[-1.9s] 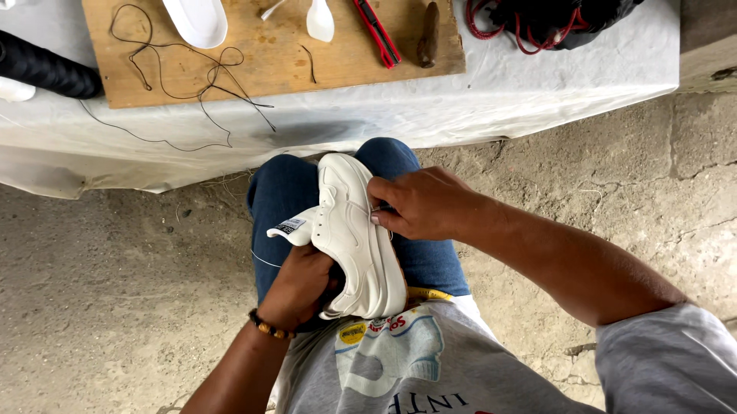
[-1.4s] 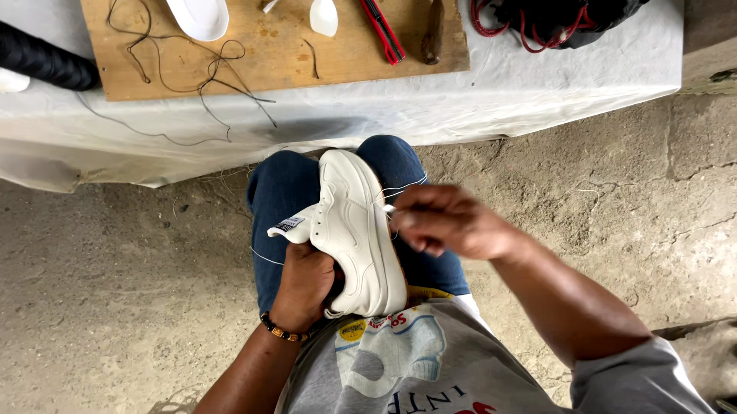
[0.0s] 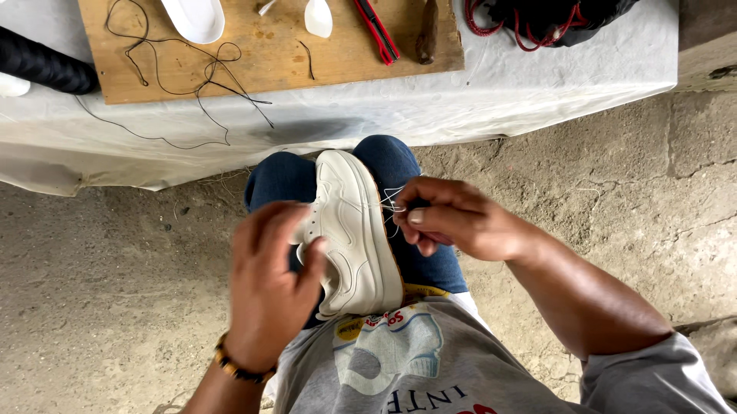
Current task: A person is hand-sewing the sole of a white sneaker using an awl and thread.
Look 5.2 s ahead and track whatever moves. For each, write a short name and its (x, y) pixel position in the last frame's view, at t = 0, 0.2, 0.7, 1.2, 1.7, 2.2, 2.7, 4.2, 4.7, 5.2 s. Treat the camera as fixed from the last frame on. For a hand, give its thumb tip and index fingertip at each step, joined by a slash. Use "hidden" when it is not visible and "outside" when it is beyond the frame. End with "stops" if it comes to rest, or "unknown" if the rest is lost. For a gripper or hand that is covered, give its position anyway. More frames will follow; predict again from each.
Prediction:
black-handled sewing awl: (415, 207) (467, 218) (499, 217) (545, 216) (447, 171) (394, 195) (424, 204) (447, 173) (399, 219) (400, 222)
white sewing thread: (391, 204) (413, 208) (398, 200) (425, 198) (396, 195) (392, 184) (389, 205) (388, 179) (260, 225) (260, 225)
left hand: (320, 238)/(304, 206) (389, 219)/(391, 203) (383, 196)/(392, 176) (400, 197)/(401, 196) (330, 180)/(341, 121) (319, 258)/(316, 255) (310, 282)/(298, 298) (298, 267)/(286, 256) (369, 242)/(362, 221) (367, 245)/(360, 223)
right hand: (412, 216)/(404, 225) (465, 232)/(434, 236) (382, 214)/(388, 204) (493, 226)/(475, 200) (421, 184)/(406, 171) (392, 204)/(381, 180) (400, 211)/(390, 205) (425, 180)/(435, 153) (393, 227)/(378, 207) (395, 226)/(376, 209)

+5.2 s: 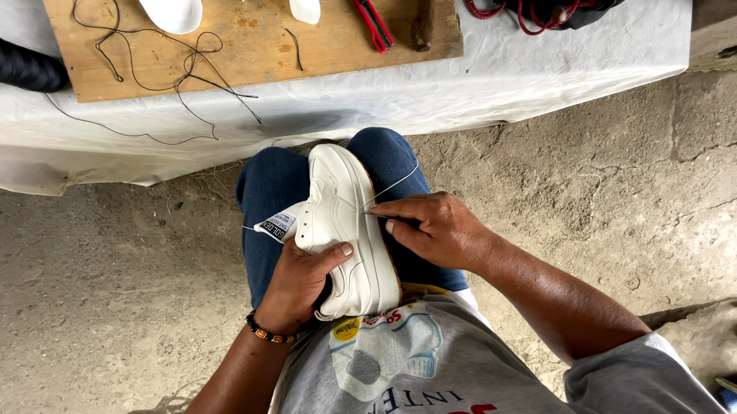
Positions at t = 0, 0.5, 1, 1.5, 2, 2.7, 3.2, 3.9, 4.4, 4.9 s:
white sneaker: (349, 231) (347, 226) (341, 217) (342, 226) (338, 238) (338, 242) (345, 242) (345, 240) (358, 258) (358, 258)
black-handled sewing awl: (396, 219) (385, 212) (368, 207) (374, 205) (380, 204) (378, 206) (374, 205) (407, 221) (395, 205) (405, 202)
white sewing thread: (397, 182) (397, 182) (397, 182) (397, 182) (353, 211) (275, 261) (253, 257) (395, 187) (367, 203) (377, 206)
left hand: (362, 245)/(355, 220) (361, 243)/(357, 221) (361, 242)/(356, 222) (363, 244)/(358, 222) (297, 221)/(296, 204) (270, 269)/(281, 265) (333, 229)/(339, 230) (331, 246)/(337, 234) (245, 267)/(253, 244) (292, 244)/(298, 229)
right hand: (391, 223)/(370, 206) (384, 210)/(366, 212) (374, 205)/(365, 208) (366, 213)/(360, 210) (375, 212)/(369, 208) (372, 216)/(369, 199) (368, 210)/(365, 202) (394, 233)/(392, 235) (387, 208)/(378, 198) (399, 200)/(386, 200)

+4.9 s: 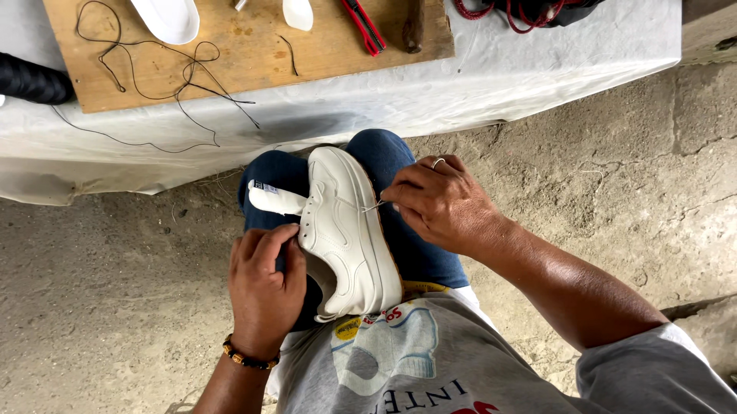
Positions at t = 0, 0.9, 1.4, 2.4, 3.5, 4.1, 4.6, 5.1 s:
black-handled sewing awl: (403, 200) (423, 194) (463, 189) (426, 188) (390, 216) (385, 216) (425, 198) (398, 223)
white sewing thread: (375, 205) (368, 194) (387, 222) (374, 180) (396, 165) (392, 160) stops
left hand: (293, 244)/(299, 229) (372, 177)/(380, 163) (385, 213)/(390, 175) (279, 237)/(278, 220) (302, 266)/(302, 259) (265, 232)/(240, 266) (316, 260)/(309, 233) (363, 248)/(357, 233)
right hand: (397, 198)/(384, 199) (398, 215)/(396, 207) (418, 205)/(409, 198) (417, 176)/(398, 154) (366, 225)/(387, 208) (356, 236)/(391, 227) (417, 195)/(406, 190) (388, 230)/(373, 211)

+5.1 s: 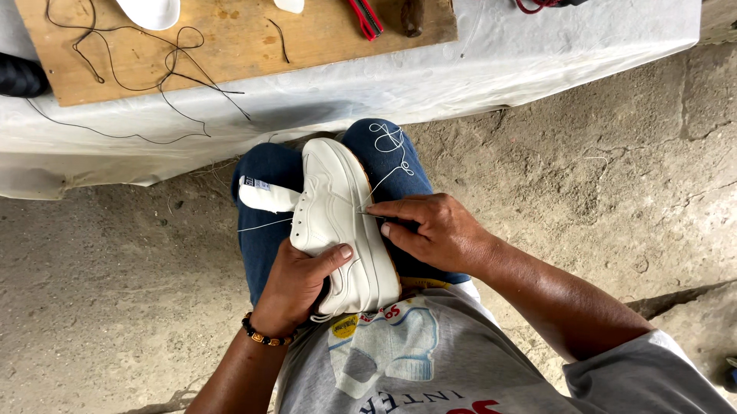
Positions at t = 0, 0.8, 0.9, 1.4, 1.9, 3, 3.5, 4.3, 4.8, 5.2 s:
black-handled sewing awl: (395, 219) (385, 217) (381, 215) (360, 212) (376, 207) (373, 207) (368, 206) (389, 212) (393, 209) (396, 211)
white sewing thread: (393, 161) (393, 161) (393, 161) (393, 161) (393, 161) (378, 162) (378, 156) (391, 177) (386, 166) (387, 167)
left hand: (358, 246)/(352, 229) (357, 247)/(353, 229) (356, 246)/(353, 227) (358, 246)/(357, 227) (355, 261)/(351, 239) (297, 254)/(309, 249) (340, 235)/(344, 229) (246, 268)/(261, 239) (269, 260)/(267, 239) (295, 253)/(295, 234)
right hand: (385, 226)/(368, 206) (382, 215)/(365, 213) (379, 216)/(363, 218) (370, 215)/(359, 218) (373, 215)/(365, 210) (370, 218)/(369, 205) (366, 215)/(369, 204) (393, 216)/(381, 220) (382, 208)/(370, 202) (387, 214)/(377, 208)

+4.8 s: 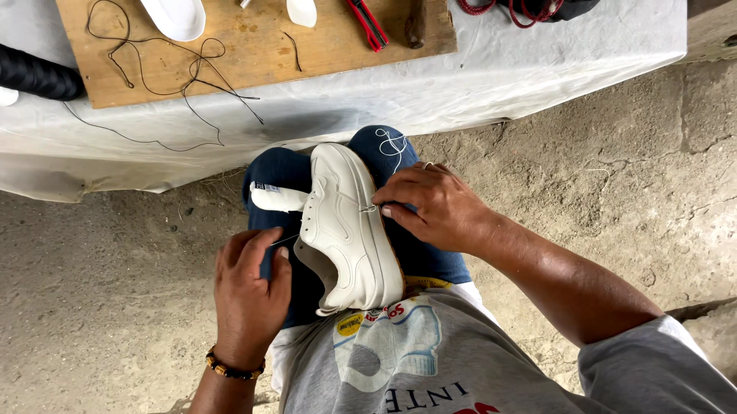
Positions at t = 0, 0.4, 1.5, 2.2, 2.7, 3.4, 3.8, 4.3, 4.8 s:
black-handled sewing awl: (398, 206) (401, 207) (421, 182) (423, 175) (457, 158) (416, 206) (389, 212) (380, 212) (438, 187)
white sewing thread: (391, 161) (393, 161) (335, 204) (349, 199) (394, 171) (390, 169) (400, 163) (396, 155) (399, 151)
left hand: (280, 253)/(278, 233) (305, 244)/(306, 226) (320, 181)/(327, 162) (391, 191)/(406, 166) (274, 227)/(270, 192) (246, 260)/(243, 279) (293, 237)/(279, 222) (267, 217)/(242, 242) (319, 246)/(314, 233)
right hand: (387, 205)/(376, 199) (393, 210)/(383, 204) (382, 193)/(378, 190) (394, 187)/(385, 163) (440, 163)/(440, 114) (407, 209)/(404, 217) (354, 229)/(392, 213) (356, 231)/(388, 219) (426, 184)/(416, 168)

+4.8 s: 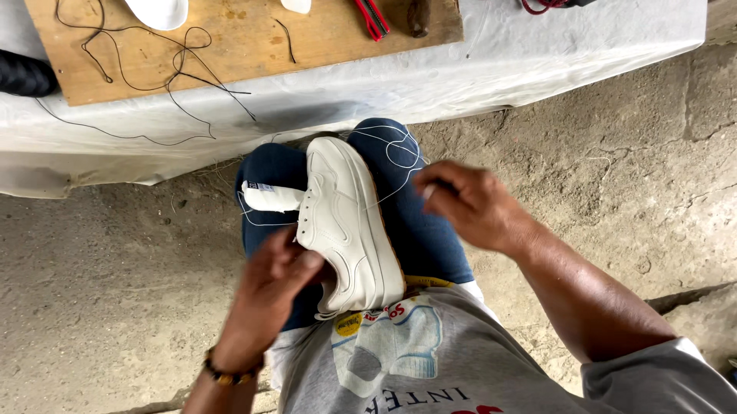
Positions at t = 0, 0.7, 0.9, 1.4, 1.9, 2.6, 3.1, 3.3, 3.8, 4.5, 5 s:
black-handled sewing awl: (440, 187) (399, 221) (398, 221) (384, 219) (360, 216) (385, 206) (381, 208) (377, 209) (372, 210) (396, 197) (395, 217)
white sewing thread: (398, 161) (398, 161) (398, 161) (398, 161) (398, 161) (391, 152) (270, 261) (375, 168) (384, 154) (390, 156) (391, 174)
left hand: (315, 253)/(311, 237) (362, 243)/(355, 223) (360, 243)/(354, 222) (360, 243)/(356, 226) (364, 245)/(359, 227) (277, 256)/(277, 257) (268, 259)/(271, 256) (306, 262)/(315, 256) (322, 233)/(335, 234) (324, 242)/(328, 249) (237, 237)/(233, 264)
right hand: (427, 185)/(417, 167) (390, 226)/(372, 211) (390, 225)/(371, 211) (383, 220)/(368, 222) (369, 224)/(366, 223) (382, 218)/(377, 210) (377, 219)/(372, 210) (373, 221)/(373, 208) (368, 222)/(369, 207) (366, 231)/(394, 195) (389, 220)/(375, 220)

